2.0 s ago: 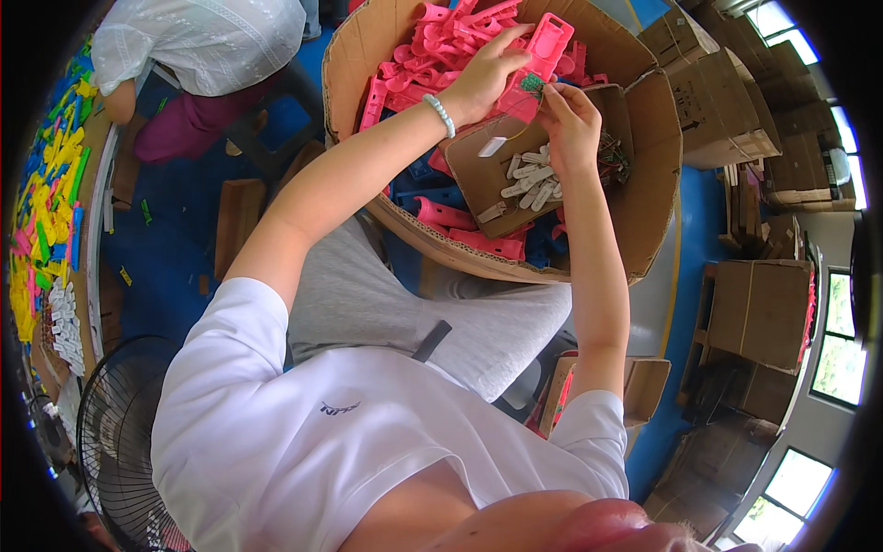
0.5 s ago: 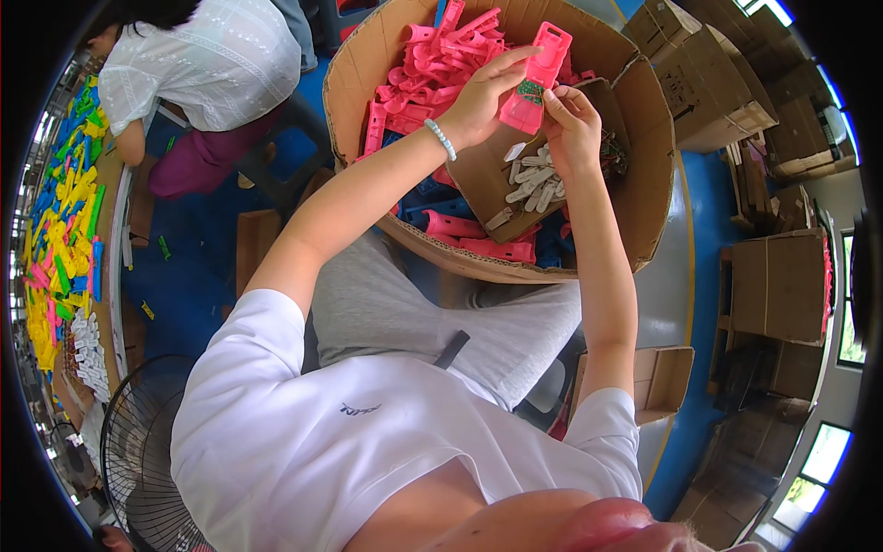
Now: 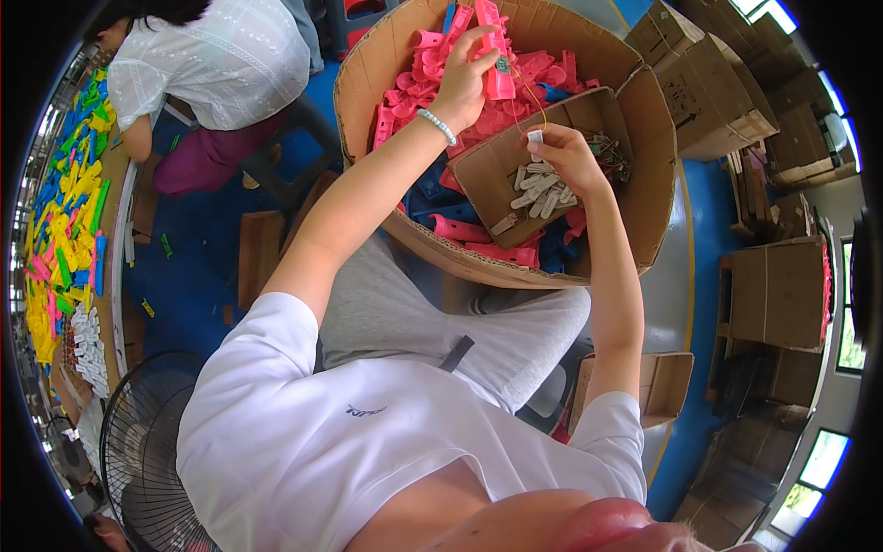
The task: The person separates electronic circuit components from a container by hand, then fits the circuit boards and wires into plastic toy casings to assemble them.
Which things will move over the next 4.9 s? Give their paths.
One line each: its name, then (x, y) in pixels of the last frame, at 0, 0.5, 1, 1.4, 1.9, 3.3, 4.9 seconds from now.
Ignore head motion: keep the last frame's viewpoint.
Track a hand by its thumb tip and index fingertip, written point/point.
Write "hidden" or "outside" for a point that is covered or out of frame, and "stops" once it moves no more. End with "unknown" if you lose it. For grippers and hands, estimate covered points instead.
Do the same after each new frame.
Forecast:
pink plastic toy casing: (495, 50) (498, 44) (536, 110) (533, 108) (530, 103) (527, 114) (553, 125)
green circuit board with wired white piece: (502, 65) (506, 73) (524, 129) (523, 122) (524, 118) (520, 132) (531, 140)
left hand: (501, 53)/(500, 32) (506, 67)/(510, 46) (540, 104)/(544, 105) (534, 91)/(544, 98) (528, 95)/(544, 92) (542, 131)/(543, 115) (551, 98)/(563, 129)
right hand: (529, 145)/(523, 135) (544, 134)/(546, 120) (590, 104)/(592, 100) (594, 102)/(597, 104) (589, 106)/(589, 100) (573, 109)/(571, 98) (564, 105)/(564, 92)

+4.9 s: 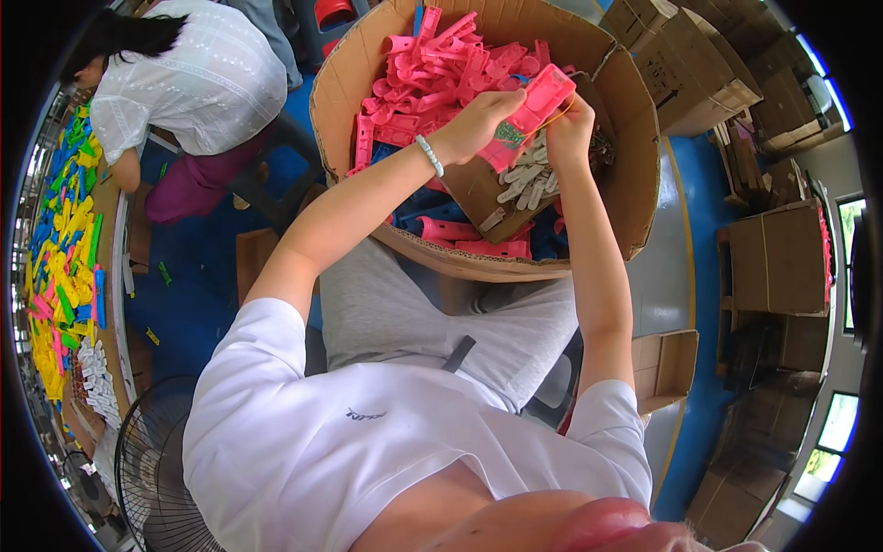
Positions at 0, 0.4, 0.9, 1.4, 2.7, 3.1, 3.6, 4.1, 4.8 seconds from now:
pink plastic toy casing: (530, 116) (539, 100) (510, 103) (683, 313) hidden hidden hidden hidden hidden
pink plastic toy casing: hidden hidden hidden hidden (419, 134) (405, 129) (391, 115) (369, 120) (461, 82)
left hand: (523, 89)/(539, 119) (526, 95)/(516, 96) (525, 100)/(514, 84) (458, 37)/(469, 34) (373, 135)/(379, 128) (372, 134)/(384, 142) (370, 124)/(374, 125) (372, 92)/(369, 100) (465, 83)/(473, 80)
right hand: (539, 95)/(538, 82) (545, 99)/(539, 83) (533, 100)/(537, 86) (688, 324)/(698, 317) (579, 150)/(579, 135) (587, 113)/(590, 107) (573, 79)/(571, 72) (518, 154)/(515, 139) (554, 122)/(550, 120)

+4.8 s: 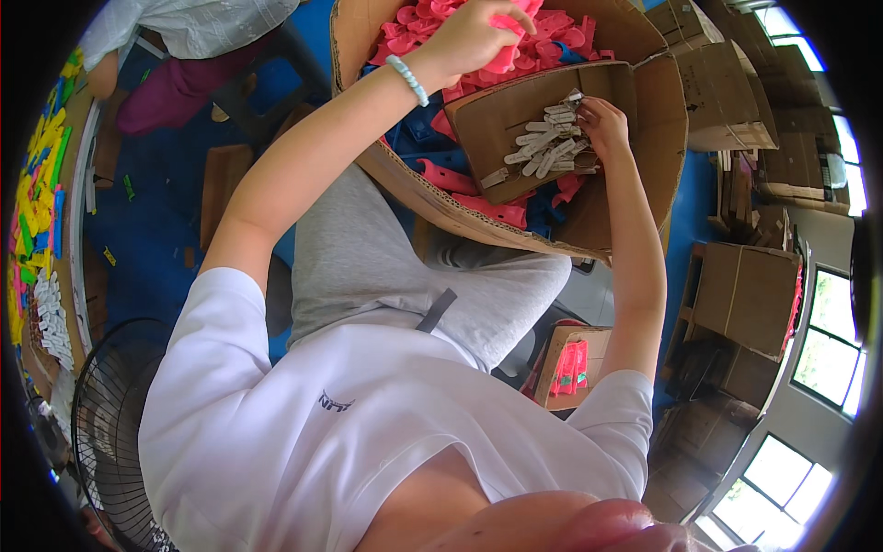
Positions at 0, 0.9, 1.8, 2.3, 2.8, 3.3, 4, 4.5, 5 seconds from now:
pink plastic toy casing: (513, 30) (595, 53) (567, 22) (578, 52) (578, 47) (584, 53) (580, 57) (593, 55) (598, 56)
green circuit board with wired white piece: (575, 99) (585, 85) (589, 59) (570, 62) (571, 61) (573, 66) (570, 69) (583, 66) (587, 65)
left hand: (525, 34)/(534, 34) (577, 85)/(592, 76) (580, 44)/(583, 14) (569, 53)/(597, 38) (563, 36)/(587, 27) (575, 51)/(593, 37) (573, 52)/(589, 42) (583, 69)/(599, 44) (581, 68)/(592, 51)
right hand: (586, 99)/(582, 95) (591, 75)/(577, 72) (604, 71)/(598, 64) (590, 70)/(584, 62) (592, 69)/(586, 61) (591, 69)/(590, 63) (589, 73)/(594, 62) (602, 74)/(606, 58) (606, 75)/(609, 59)

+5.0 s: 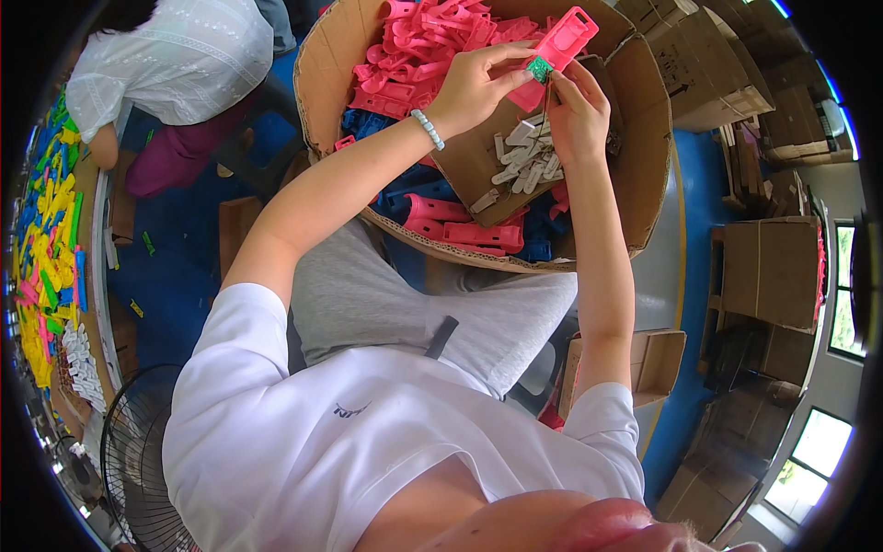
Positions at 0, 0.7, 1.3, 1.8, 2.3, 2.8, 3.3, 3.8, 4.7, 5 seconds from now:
pink plastic toy casing: (552, 57) (549, 58) (537, 61) (536, 63) (529, 58) (508, 46) (495, 10) (485, 30) (462, 15) (507, 68)
green circuit board with wired white piece: (539, 69) (537, 73) (527, 77) (528, 81) (519, 75) (508, 60) (492, 46) (491, 43) (467, 42) (497, 86)
left hand: (531, 74)/(539, 54) (524, 67)/(531, 55) (517, 63)/(527, 57) (520, 67)/(528, 66) (510, 49)/(518, 29) (498, 30)/(515, 23) (499, 31)/(493, 3) (481, 18)/outside (465, 15)/outside (512, 50)/(522, 47)
right hand: (562, 74)/(564, 56) (555, 75)/(561, 57) (550, 77)/(553, 59) (548, 80)/(550, 62) (543, 75)/(546, 57) (532, 105)/(524, 84) (539, 115)/(535, 90) (505, 114)/(511, 84) (505, 115)/(505, 97) (573, 67)/(577, 58)

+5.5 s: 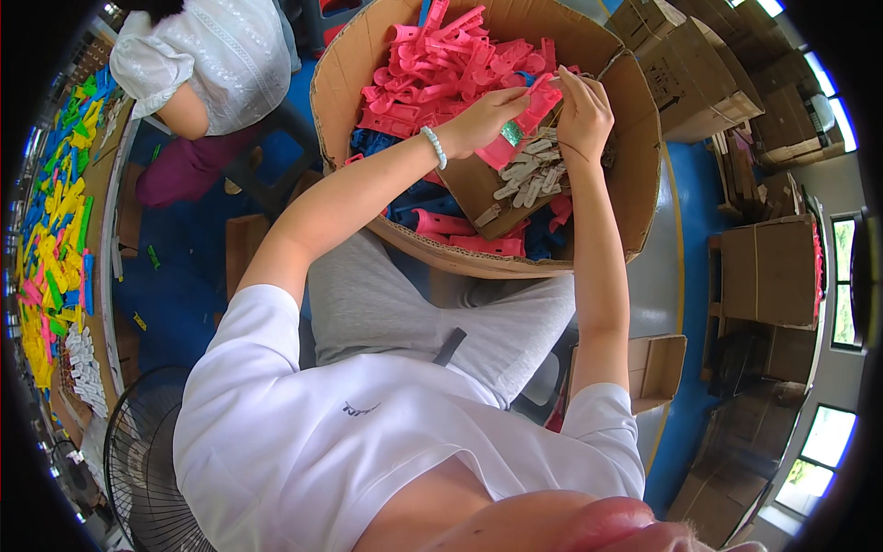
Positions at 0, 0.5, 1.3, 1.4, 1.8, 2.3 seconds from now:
pink plastic toy casing: (521, 119) (532, 116) (541, 106) (545, 103) (539, 89) (509, 74)
green circuit board with wired white piece: (510, 132) (515, 129) (513, 127) (513, 125) (514, 119) (501, 96)
left hand: (530, 99)/(539, 98) (528, 88)/(548, 109) (533, 102)/(522, 100) (533, 102)/(522, 99) (531, 92)/(519, 91) (498, 56)/(493, 62)
right hand: (561, 84)/(560, 73) (563, 94)/(572, 71) (549, 99)/(549, 82) (552, 96)/(555, 79) (542, 84)/(547, 66) (511, 98)/(513, 89)

